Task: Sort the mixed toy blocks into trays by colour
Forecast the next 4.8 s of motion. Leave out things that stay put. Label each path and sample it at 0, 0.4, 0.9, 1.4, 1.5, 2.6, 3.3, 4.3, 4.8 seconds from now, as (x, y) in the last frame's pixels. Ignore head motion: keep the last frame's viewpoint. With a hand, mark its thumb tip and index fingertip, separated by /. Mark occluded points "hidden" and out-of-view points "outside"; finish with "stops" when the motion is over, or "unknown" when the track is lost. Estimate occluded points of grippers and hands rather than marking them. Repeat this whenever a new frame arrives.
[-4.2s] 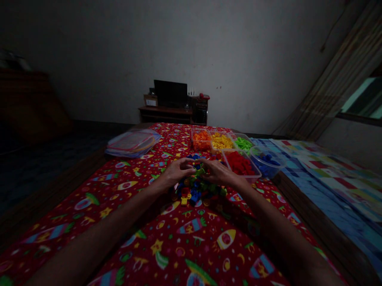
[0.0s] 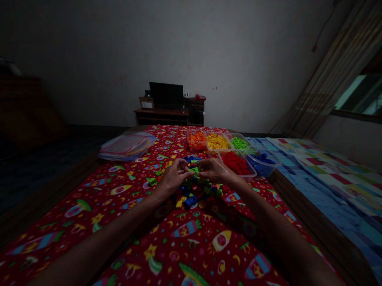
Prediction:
bunch of green toy blocks: (196, 170) (197, 171) (234, 139) hidden hidden hidden hidden hidden hidden
yellow toy block: hidden hidden hidden hidden hidden hidden hidden (195, 179) (219, 151)
left hand: (194, 173)/(188, 166) (193, 171)/(188, 168) (189, 171)/(191, 169) (190, 176)/(192, 176) (191, 179)/(193, 179) (189, 190)/(191, 183) (189, 189)/(187, 188) (192, 175)/(188, 171) (189, 178)/(189, 177)
right hand: (197, 175)/(193, 170) (195, 178)/(192, 173) (233, 141)/(234, 139) (214, 162)/(211, 165) (211, 169)/(209, 173) (211, 186)/(204, 180) (208, 181)/(205, 180) (198, 178)/(197, 176) (220, 155)/(218, 154)

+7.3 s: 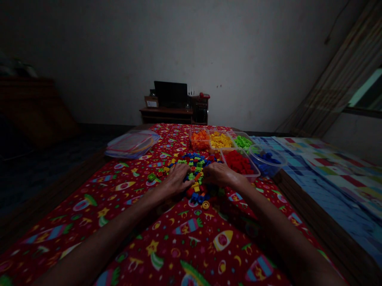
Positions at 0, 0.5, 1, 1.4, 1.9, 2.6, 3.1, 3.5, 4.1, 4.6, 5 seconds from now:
bunch of green toy blocks: hidden hidden hidden (203, 168) (204, 168) (196, 168) (225, 144) hidden hidden hidden hidden
left hand: (193, 181)/(192, 174) (189, 175)/(189, 169) (188, 174)/(193, 170) (190, 172)/(192, 164) (192, 172)/(192, 165) (194, 172)/(192, 161) (187, 164)/(190, 162) (179, 162)/(183, 162) (156, 179)/(162, 174) (178, 180)/(181, 179) (182, 188)/(184, 186)
right hand: (207, 181)/(207, 179) (208, 183)/(206, 181) (208, 181)/(205, 176) (207, 177)/(203, 173) (207, 173)/(203, 171) (196, 176)/(194, 173) (224, 148)/(224, 144) (219, 147)/(218, 149) (198, 181)/(201, 179) (200, 181)/(201, 180) (193, 201)/(190, 191)

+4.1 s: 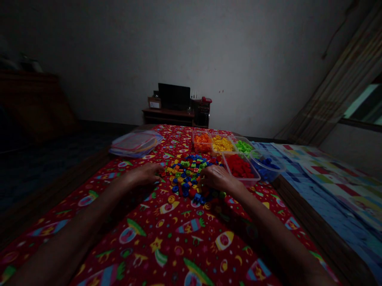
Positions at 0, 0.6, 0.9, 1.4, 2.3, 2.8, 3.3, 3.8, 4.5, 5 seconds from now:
left hand: (159, 178)/(165, 174) (182, 180)/(184, 180) (185, 188)/(187, 186) (195, 174)/(193, 176) (181, 172)/(178, 172) (178, 189)/(183, 191) (188, 181)/(187, 181) (194, 174)/(191, 175) (196, 189)/(197, 190) (190, 181)/(191, 183)
right hand: (201, 182)/(203, 181) (203, 182)/(203, 181) (196, 201)/(193, 192) (198, 182)/(191, 169) (266, 154)/(267, 148) (198, 188)/(194, 186) (199, 182)/(197, 177) (215, 165)/(213, 166) (204, 188)/(204, 185) (221, 176)/(220, 173)

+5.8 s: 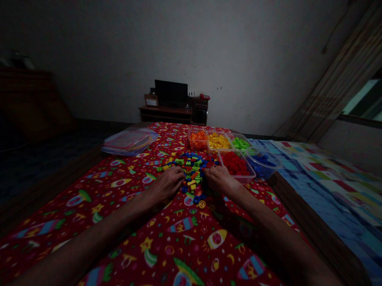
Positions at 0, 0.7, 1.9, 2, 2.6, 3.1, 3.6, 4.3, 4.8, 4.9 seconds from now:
left hand: (184, 180)/(184, 183) (183, 181)/(185, 184) (189, 184)/(188, 180) (189, 183)/(188, 178) (203, 211)/(214, 206) (189, 194)/(192, 189) (183, 192)/(182, 190) (183, 183)/(186, 182) (187, 183)/(189, 179) (189, 183)/(190, 174)
right hand: (209, 179)/(205, 178) (207, 178)/(209, 181) (210, 170)/(210, 167) (222, 160)/(223, 159) (230, 153)/(229, 153) (208, 181)/(206, 182) (205, 185)/(203, 182) (195, 192)/(191, 189) (195, 187)/(193, 181) (193, 186)/(186, 177)

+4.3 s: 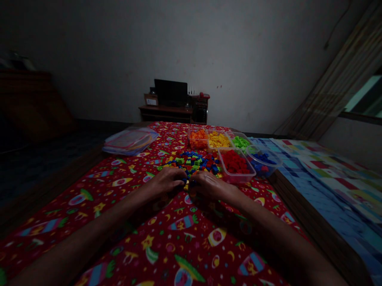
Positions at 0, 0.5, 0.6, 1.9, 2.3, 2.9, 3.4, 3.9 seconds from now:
left hand: (184, 182)/(187, 180) (187, 181)/(189, 178) (189, 182)/(190, 172) (200, 194)/(199, 197) stops
right hand: (196, 190)/(192, 187) (195, 185)/(193, 179) (193, 185)/(186, 176) (262, 160)/(271, 163) (264, 166)/(263, 166) unknown

